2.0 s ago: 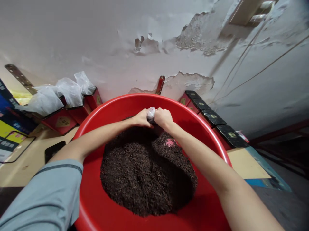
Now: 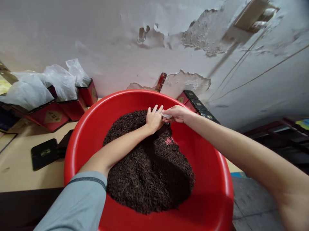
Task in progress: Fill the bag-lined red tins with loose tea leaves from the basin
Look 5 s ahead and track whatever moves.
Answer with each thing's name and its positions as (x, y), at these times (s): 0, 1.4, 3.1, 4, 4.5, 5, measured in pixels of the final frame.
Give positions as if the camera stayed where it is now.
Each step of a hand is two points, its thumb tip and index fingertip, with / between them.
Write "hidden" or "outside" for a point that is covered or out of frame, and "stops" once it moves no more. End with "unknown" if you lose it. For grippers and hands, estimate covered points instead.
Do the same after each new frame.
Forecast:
red tea tin: (163, 124) (161, 123) (157, 126) (160, 124) (159, 122) (214, 126)
black tin lid: hidden hidden (25, 122) (161, 115) (160, 114) (181, 99)
left hand: (163, 117)/(165, 112) (163, 126)/(164, 110) (59, 114)/(42, 95) (162, 126)/(172, 112) (161, 124)/(172, 108) unknown
right hand: (156, 107)/(161, 115) (164, 117)/(165, 116) (166, 129)/(165, 124) (185, 119)/(181, 117) (181, 125)/(179, 116) (297, 119)/(238, 99)

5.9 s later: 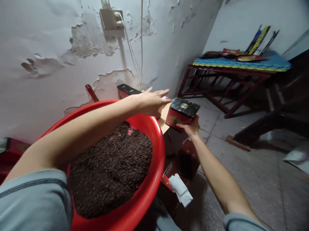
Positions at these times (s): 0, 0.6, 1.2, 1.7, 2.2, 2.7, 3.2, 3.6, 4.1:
red tea tin: (181, 117) (168, 116) hidden hidden hidden (167, 116) stops
black tin lid: (185, 107) (170, 109) hidden hidden hidden (169, 111) stops
red tea tin: outside outside outside outside outside (109, 131) stops
clear plastic liner bag: outside outside outside outside outside (107, 116) (108, 121) (106, 120) (105, 123)
left hand: (163, 117)/(173, 103) (92, 142)/(99, 129) (44, 178)/(46, 158) outside outside (98, 134)/(104, 132) (101, 114)/(98, 117) (94, 112)/(95, 112) (97, 115)/(96, 117)
right hand: (175, 122)/(190, 111) (164, 120)/(175, 110) (49, 179)/(15, 177) outside outside (113, 129)/(113, 131) (116, 115)/(117, 118) (117, 122)/(108, 115) (114, 125)/(106, 118)

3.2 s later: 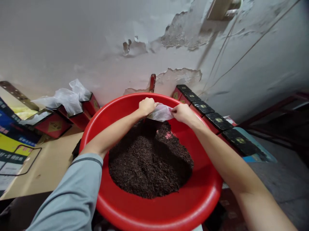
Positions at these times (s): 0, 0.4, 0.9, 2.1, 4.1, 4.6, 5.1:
clear plastic liner bag: (160, 113) (159, 112) (158, 114) (153, 116) stops
left hand: (158, 104)/(153, 105) (154, 99)/(153, 99) (155, 103)/(152, 104) (145, 121)/(149, 109) (140, 104)/(148, 105) (143, 106)/(152, 108) (145, 110)/(147, 110)
right hand: (171, 111)/(170, 115) (170, 119)/(163, 108) (165, 120)/(160, 109) (158, 124)/(158, 112) unknown

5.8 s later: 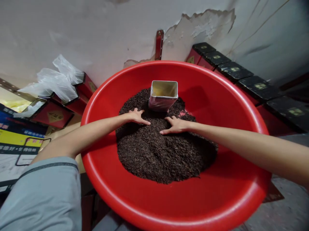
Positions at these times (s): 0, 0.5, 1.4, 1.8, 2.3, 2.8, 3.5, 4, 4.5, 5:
left hand: (151, 124)/(143, 110) (146, 128)/(147, 117) (137, 120)/(138, 112) (141, 120)/(140, 112) (138, 121)/(140, 116) (138, 123)/(139, 118) (137, 123)/(141, 117) (137, 120)/(138, 111) (138, 117)/(137, 107) (138, 117)/(137, 108)
right hand: (158, 133)/(164, 118) (168, 143)/(162, 122) (168, 139)/(164, 125) (166, 133)/(160, 120) (163, 93)/(158, 79) (160, 93)/(155, 89) (156, 95)/(153, 87) (160, 77)/(159, 82) (154, 146)/(146, 120) (162, 154)/(146, 132)

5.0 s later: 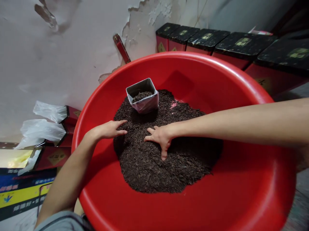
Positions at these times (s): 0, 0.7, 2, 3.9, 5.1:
left hand: (127, 132)/(126, 121) (128, 133)/(127, 122) (128, 135)/(129, 122) (132, 135)/(133, 123) (127, 136)/(128, 123)
right hand: (165, 161)/(144, 142) (163, 155)/(145, 144) (136, 91)/(127, 89) (162, 121)/(150, 114) (144, 113)/(148, 114)

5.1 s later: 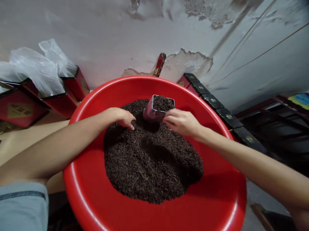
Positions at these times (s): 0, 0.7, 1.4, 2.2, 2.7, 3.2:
left hand: (133, 131)/(135, 120) (134, 129)/(135, 119) (133, 126)/(136, 118) (132, 124)/(133, 114) (138, 137)/(135, 123) (136, 125)/(138, 117)
right hand: (165, 120)/(163, 122) (159, 108)/(155, 112) unknown

